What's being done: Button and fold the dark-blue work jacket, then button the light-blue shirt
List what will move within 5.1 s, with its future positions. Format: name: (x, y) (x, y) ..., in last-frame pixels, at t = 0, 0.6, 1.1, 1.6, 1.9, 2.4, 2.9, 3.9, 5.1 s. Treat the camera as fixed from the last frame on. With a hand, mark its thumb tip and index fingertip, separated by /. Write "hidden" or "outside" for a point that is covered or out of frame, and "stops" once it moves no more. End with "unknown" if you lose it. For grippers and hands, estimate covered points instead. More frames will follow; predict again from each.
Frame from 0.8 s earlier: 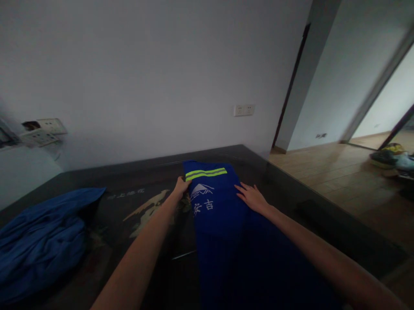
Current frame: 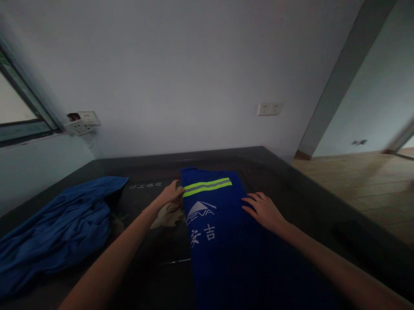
dark-blue work jacket with reflective stripe: (236, 263) (224, 237) (223, 240) (223, 244) (223, 244) (223, 243) (223, 239) (229, 248) (226, 239)
left hand: (183, 186)/(177, 179) (192, 166)/(191, 169) (195, 167)/(190, 171) (194, 172)/(192, 172) (193, 172)/(187, 174) (194, 164)/(195, 161) (196, 160)/(196, 161) (201, 179)/(201, 174) (185, 170)/(184, 171)
right hand: (243, 205)/(241, 198) (233, 174)/(234, 174) (233, 168)/(232, 169) (231, 174)/(232, 174) (231, 174)/(232, 174) (233, 171)/(233, 170) (233, 171)/(232, 171) (232, 174)/(234, 172) (222, 184)/(220, 184)

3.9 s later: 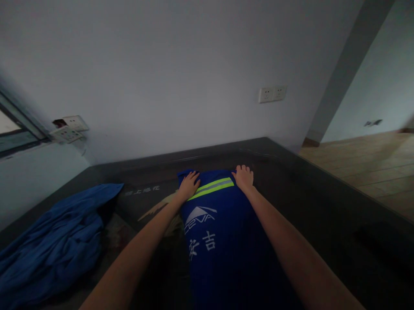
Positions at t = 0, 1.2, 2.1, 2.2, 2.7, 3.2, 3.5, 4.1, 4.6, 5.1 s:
dark-blue work jacket with reflective stripe: (234, 254) (230, 245) (232, 251) stops
left hand: (199, 179)/(200, 173) (182, 170)/(181, 171) (181, 176)/(181, 171) (181, 176)/(181, 171) (180, 177)/(179, 178) (181, 171)/(175, 170) (184, 167)/(177, 173) (183, 173)/(183, 174) (181, 170)/(183, 172) (192, 165)/(188, 169)
right hand: (233, 171)/(236, 169) (222, 184)/(220, 185) stops

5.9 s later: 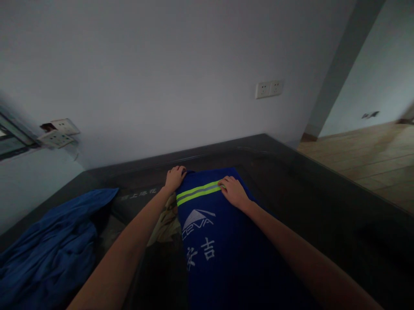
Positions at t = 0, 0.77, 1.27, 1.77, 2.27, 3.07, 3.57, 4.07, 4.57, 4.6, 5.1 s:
dark-blue work jacket with reflective stripe: (233, 256) (239, 256) (235, 252) (233, 252) (235, 254) (240, 262) (228, 234) (229, 236) (233, 241) (233, 241) (237, 248)
right hand: (222, 185)/(219, 185) (233, 169)/(235, 170) (232, 173)/(234, 172) (232, 172)/(234, 172) (232, 172)/(234, 172) (237, 179)/(241, 181) (236, 169)/(237, 169) (235, 166)/(237, 161) (229, 194)/(231, 182) (229, 194)/(231, 182) (236, 189)/(232, 184)

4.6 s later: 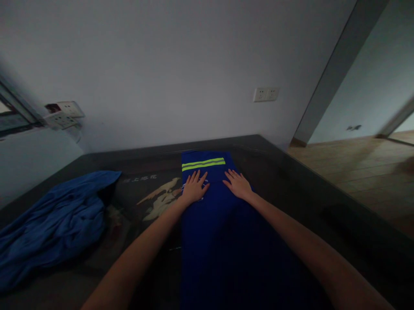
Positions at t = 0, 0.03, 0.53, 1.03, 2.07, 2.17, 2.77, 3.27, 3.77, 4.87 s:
dark-blue work jacket with reflective stripe: (223, 220) (223, 220) (226, 223) (229, 232) (229, 229) (228, 226) (216, 213) (218, 214) (224, 224) (221, 238)
left hand: (209, 185)/(206, 173) (209, 185)/(207, 173) (205, 183)/(208, 178) (219, 234)/(220, 214) (184, 181)/(182, 174) (186, 174)/(184, 170) (184, 169)/(186, 164) (190, 176)/(192, 171) (208, 266)/(216, 242) outside
right hand: (223, 182)/(226, 173) (223, 181)/(226, 173) (229, 177)/(226, 174) (237, 215)/(233, 198) (252, 191)/(247, 185) (250, 190)/(246, 183) (242, 182)/(235, 177) (240, 181)/(233, 175) (257, 252)/(245, 234) outside/(303, 306)

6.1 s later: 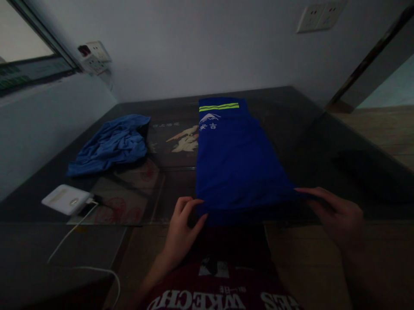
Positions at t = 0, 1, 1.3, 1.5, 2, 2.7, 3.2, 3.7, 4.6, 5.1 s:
dark-blue work jacket with reflective stripe: (234, 155) (236, 157) (234, 158) (235, 159) (234, 160) (233, 160) (237, 160) (243, 160) (234, 158) (234, 158)
left hand: (201, 214)/(202, 204) (192, 224)/(197, 224) (199, 218)/(193, 205) (200, 214)/(192, 202) (194, 218)/(196, 203) (193, 217)/(194, 201) (223, 228)/(233, 213) (236, 208)/(263, 194) (298, 235)/(310, 215) (297, 239)/(313, 216)
right hand: (305, 198)/(295, 190) (309, 205)/(292, 197) (297, 212)/(286, 198) (305, 207)/(289, 196) (306, 211)/(291, 206) (291, 206)/(276, 201) (299, 216)/(279, 207) (320, 199)/(299, 188) (253, 151)/(255, 142) (250, 151)/(251, 142)

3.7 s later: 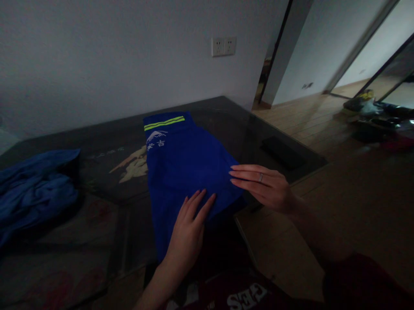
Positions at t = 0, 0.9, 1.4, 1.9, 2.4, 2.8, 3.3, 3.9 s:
dark-blue work jacket with reflective stripe: (185, 172) (182, 171) (182, 171) (182, 171) (182, 171) (183, 171) (181, 162) (182, 161)
left hand: (194, 220)/(212, 196) (249, 220)/(252, 199) (249, 223)/(254, 199) (137, 222)/(149, 209) (153, 226)/(171, 219) (159, 232)/(175, 220) (154, 202)/(158, 188) (151, 207)/(156, 195)
right hand: (244, 186)/(229, 183) (202, 158)/(203, 149) (200, 159)/(200, 149) (242, 172)/(231, 167) (244, 191)/(229, 193) (252, 193)/(230, 194) (245, 197)/(231, 184) (245, 181)/(231, 180)

